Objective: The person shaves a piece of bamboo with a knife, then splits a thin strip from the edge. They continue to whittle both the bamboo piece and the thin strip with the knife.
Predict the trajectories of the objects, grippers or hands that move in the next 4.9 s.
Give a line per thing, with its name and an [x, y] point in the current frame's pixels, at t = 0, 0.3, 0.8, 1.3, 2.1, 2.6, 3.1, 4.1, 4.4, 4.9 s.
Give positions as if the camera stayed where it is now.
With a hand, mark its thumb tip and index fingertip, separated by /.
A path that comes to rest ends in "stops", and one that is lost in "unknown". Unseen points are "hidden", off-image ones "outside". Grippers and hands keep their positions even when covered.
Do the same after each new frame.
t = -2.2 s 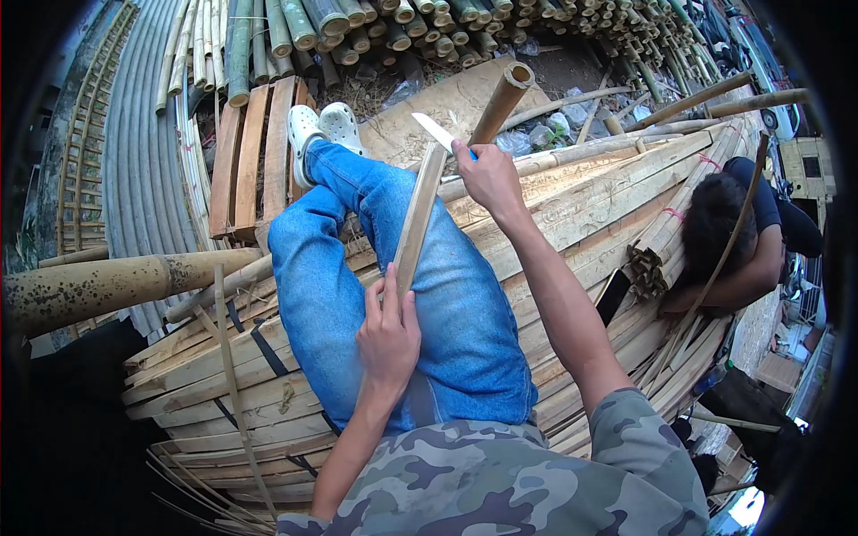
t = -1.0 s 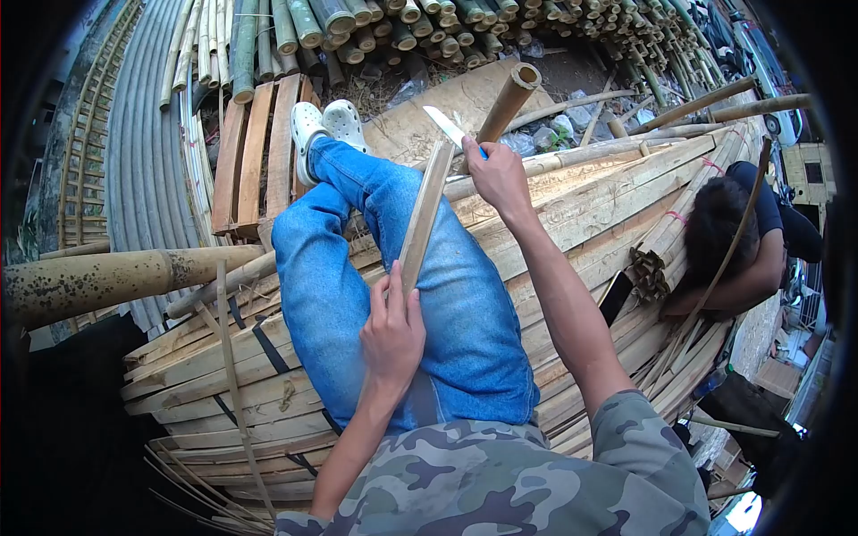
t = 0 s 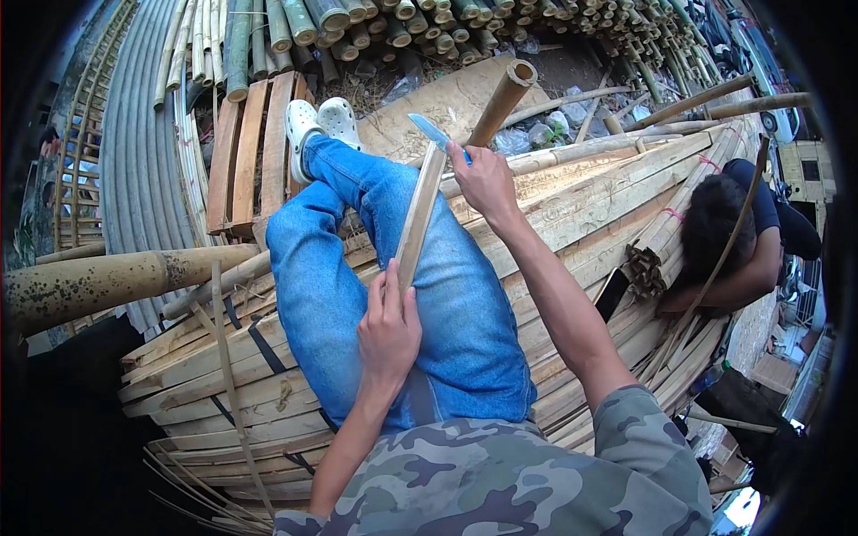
knife with blue handle: [446, 143] [446, 143] [445, 142] [449, 147] [434, 145] [438, 151] [438, 158] [437, 156] [436, 155] [440, 164]
long split bamboo slat: [402, 275] [403, 275] [405, 274] [406, 276] [394, 288] stops
left hand: [411, 290]/[392, 260] [411, 289]/[392, 261] [411, 290]/[394, 260] [411, 291]/[394, 261] [451, 177]/[425, 137] [446, 180]/[426, 145] [445, 179]/[427, 154] [444, 172]/[420, 150] [451, 172]/[428, 153] [451, 183]/[430, 161]
right hand: [451, 141]/[460, 166] [451, 143]/[462, 167] [450, 142]/[463, 166] [455, 147]/[467, 171] [446, 146]/[464, 157] [445, 148]/[459, 157] [444, 155]/[462, 168] [451, 149]/[455, 153] [447, 149]/[457, 152] [449, 163]/[467, 179]

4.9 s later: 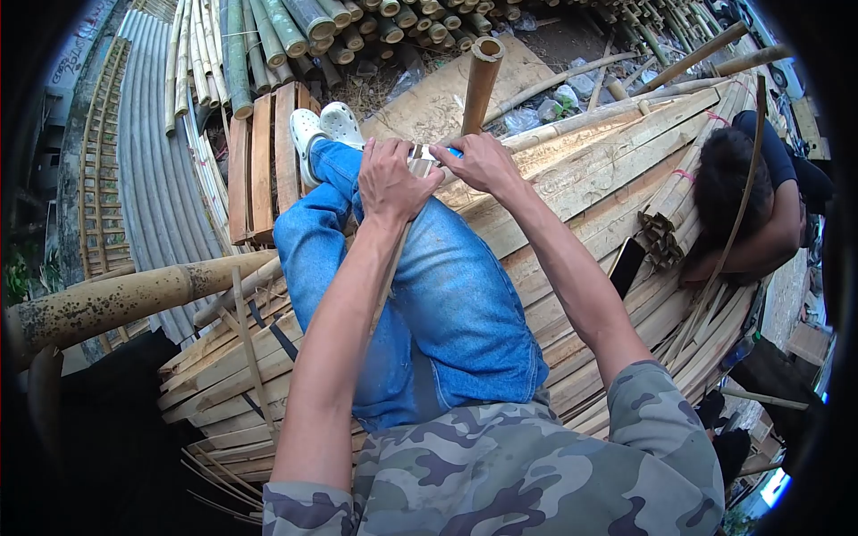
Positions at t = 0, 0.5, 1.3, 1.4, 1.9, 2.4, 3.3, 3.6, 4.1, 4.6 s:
knife with blue handle: [424, 151] [419, 154] [437, 196] [444, 218] [484, 246] [487, 246] [484, 253] [493, 241] stops
long split bamboo slat: [390, 275] [387, 279] [365, 357] [361, 368] [360, 363] [361, 361] [362, 359] [362, 362] [364, 364] [392, 325]
left hand: [436, 168]/[413, 150] [429, 169]/[409, 155] [361, 386]/[344, 365] [358, 392]/[342, 373] [359, 374]/[340, 364] [357, 373]/[340, 363] [358, 373]/[341, 364] [361, 374]/[343, 365] [358, 377]/[342, 366] [491, 273]/[487, 214]
right hand: [432, 150]/[456, 162] [428, 150]/[454, 161] [448, 198]/[468, 219] [457, 219]/[472, 249] [492, 255]/[503, 287] [496, 244]/[521, 272] [493, 250]/[510, 281] [501, 247]/[514, 281] [495, 256]/[505, 291] [495, 244]/[507, 259]

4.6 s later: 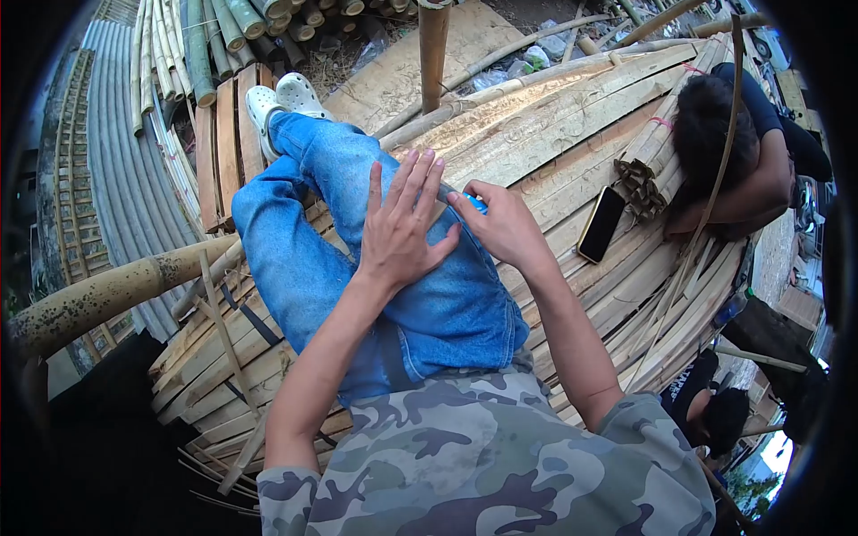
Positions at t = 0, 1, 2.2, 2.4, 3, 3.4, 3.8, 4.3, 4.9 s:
knife with blue handle: [448, 194] [446, 195] [435, 216] [473, 192] [449, 150] [619, 221] [621, 227] [646, 269] [651, 258]
long split bamboo slat: [349, 288] [368, 258] [347, 298] [332, 323] [285, 368] [311, 329] [325, 311] [332, 299] [306, 338]
black smartphone: [601, 225] [601, 225] [601, 225] [601, 225] [601, 225] [602, 220] [606, 224] [632, 264] [632, 272]
left hand: [453, 224]/[440, 160] [439, 217]/[432, 171] [434, 220]/[425, 184] [419, 236]/[408, 202] [331, 342]/[314, 321] [324, 332]/[309, 311] [324, 330]/[310, 307] [320, 327]/[305, 303] [332, 337]/[311, 312]
right hand: [453, 193]/[470, 210] [457, 200]/[473, 224] [451, 227]/[464, 253] [481, 199]/[483, 233] [448, 167]/[458, 188] [587, 213]/[602, 227] [589, 228]/[617, 234] [620, 288]/[647, 265] [627, 271]/[653, 262]

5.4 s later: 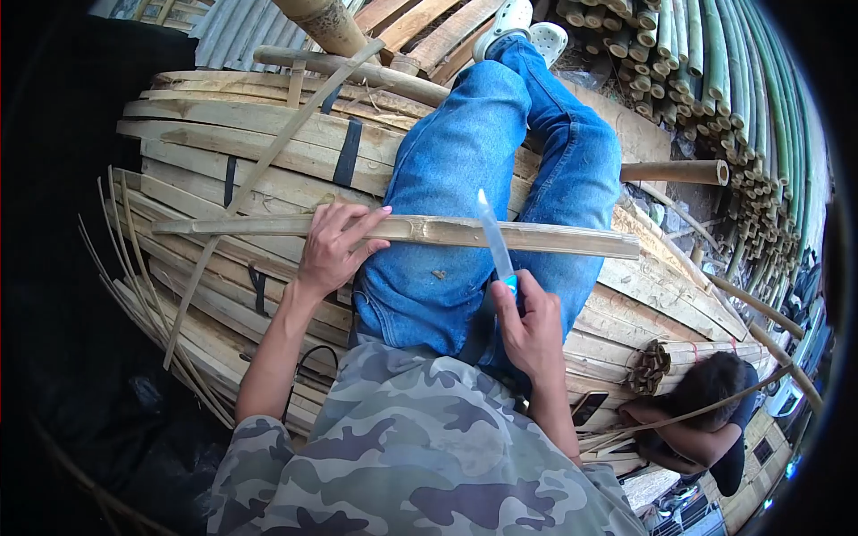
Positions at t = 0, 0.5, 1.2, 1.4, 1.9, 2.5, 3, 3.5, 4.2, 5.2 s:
knife with blue handle: [503, 263] [445, 264] [527, 225] [654, 224] [604, 242] [553, 255] [410, 241] [315, 291] [387, 276] [461, 186]
long split bamboo slat: [395, 228] [396, 229] [396, 230] [382, 224] [391, 215] [365, 219] [266, 208] [210, 257] [205, 248] [207, 225]
left hand: [386, 248]/[385, 209] [415, 248]/[382, 217] [400, 246]/[358, 233] [378, 243]/[340, 225] [393, 238]/[351, 204] [405, 253]/[375, 210] [252, 238]/[255, 222] [283, 306]/[269, 264] [235, 322]/[241, 287] [163, 433]/[172, 448]
right hand: [493, 280]/[509, 301] [437, 277]/[459, 300] [521, 235]/[521, 268] [649, 224]/[629, 248] [579, 278]/[589, 272] [526, 286]/[557, 274] [396, 284]/[447, 262] [307, 317]/[323, 306] [391, 292]/[388, 292] [463, 195]/[464, 203]

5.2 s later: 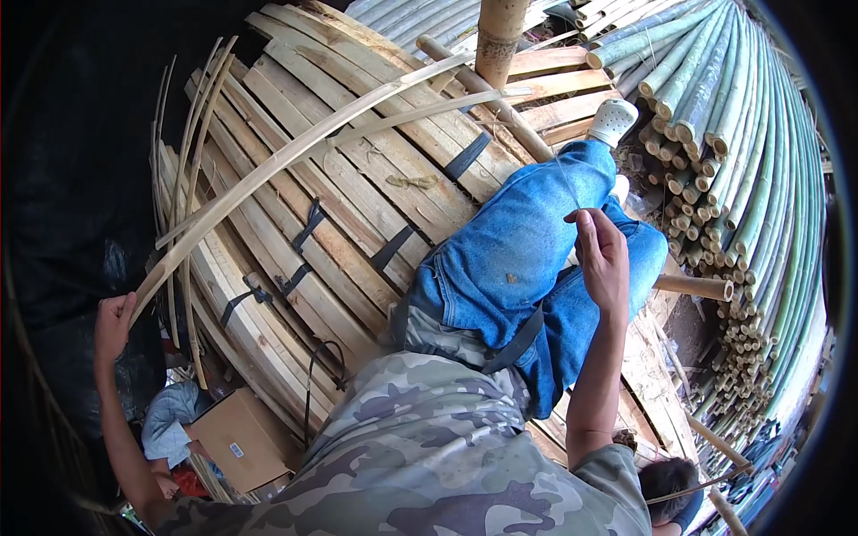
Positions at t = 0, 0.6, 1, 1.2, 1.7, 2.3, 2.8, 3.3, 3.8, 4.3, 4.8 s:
knife with blue handle: [578, 208] [634, 217] [613, 262] [557, 259] [535, 246] [537, 247] [534, 244] [533, 244] [533, 243] [577, 244] [582, 213]
long split bamboo slat: [308, 139] [441, 108] [561, 186] [576, 202] [570, 200] [576, 202] [571, 201] [573, 199] [573, 198] [580, 198] [588, 201]
left hand: [129, 293]/[126, 315] [111, 281]/[109, 295] [473, 217]/[441, 234] [517, 215]/[490, 232] [528, 233]/[507, 234] [533, 238]/[497, 238] [534, 233]/[494, 247] [536, 234]/[496, 249] [532, 232]/[497, 249] [534, 240]/[503, 246] [539, 239]/[516, 241]
right hand: [582, 211]/[569, 223] [640, 225]/[620, 244] [609, 268]/[603, 280] [555, 266]/[562, 277] [531, 248]/[546, 267] [530, 251]/[547, 267] [526, 248]/[545, 265] [523, 246]/[538, 264] [524, 244]/[541, 262] [570, 238]/[567, 256] [589, 218]/[580, 238]

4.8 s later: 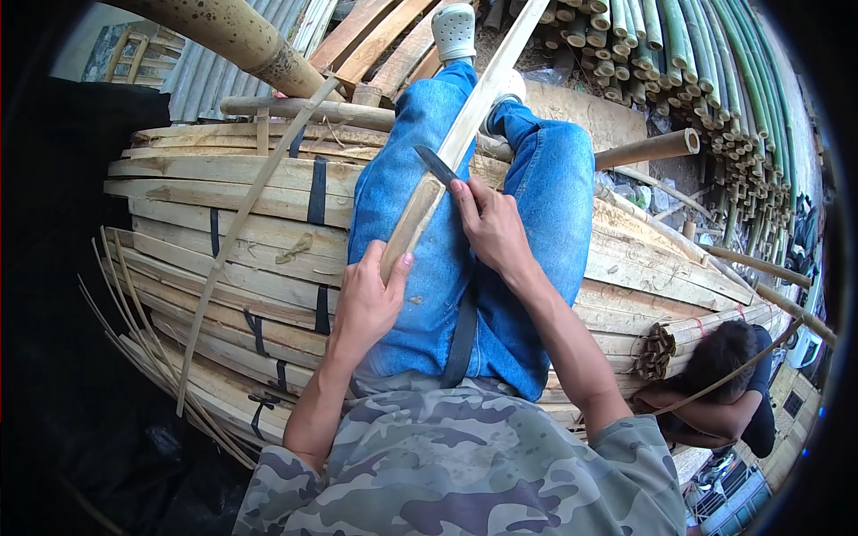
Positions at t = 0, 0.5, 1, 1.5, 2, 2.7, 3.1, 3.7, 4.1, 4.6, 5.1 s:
knife with blue handle: [449, 180] [450, 183] [457, 168] [452, 173] [450, 188] [450, 161] [445, 181] [448, 153] [449, 182] [456, 153] [444, 203]
long split bamboo slat: [444, 166] [431, 172] [440, 175] [436, 175] [436, 183] [437, 170] [432, 180] [435, 171] [433, 179] [437, 174] [436, 171]
left hand: [410, 252]/[393, 265] [403, 258]/[395, 268] [395, 291]/[396, 316] [399, 284]/[404, 306] [402, 286]/[410, 306] [390, 279]/[400, 304] [393, 281]/[404, 306] [388, 280]/[401, 305] [394, 278]/[406, 304] stops
right hand: [458, 182]/[466, 204] [457, 187]/[465, 206] [465, 170]/[466, 191] [458, 176]/[461, 197] [458, 193]/[460, 210] [455, 160]/[462, 183] [453, 185]/[454, 204] [455, 155]/[460, 176] [454, 183]/[460, 203] [462, 155]/[470, 180] [452, 202]/[458, 224]

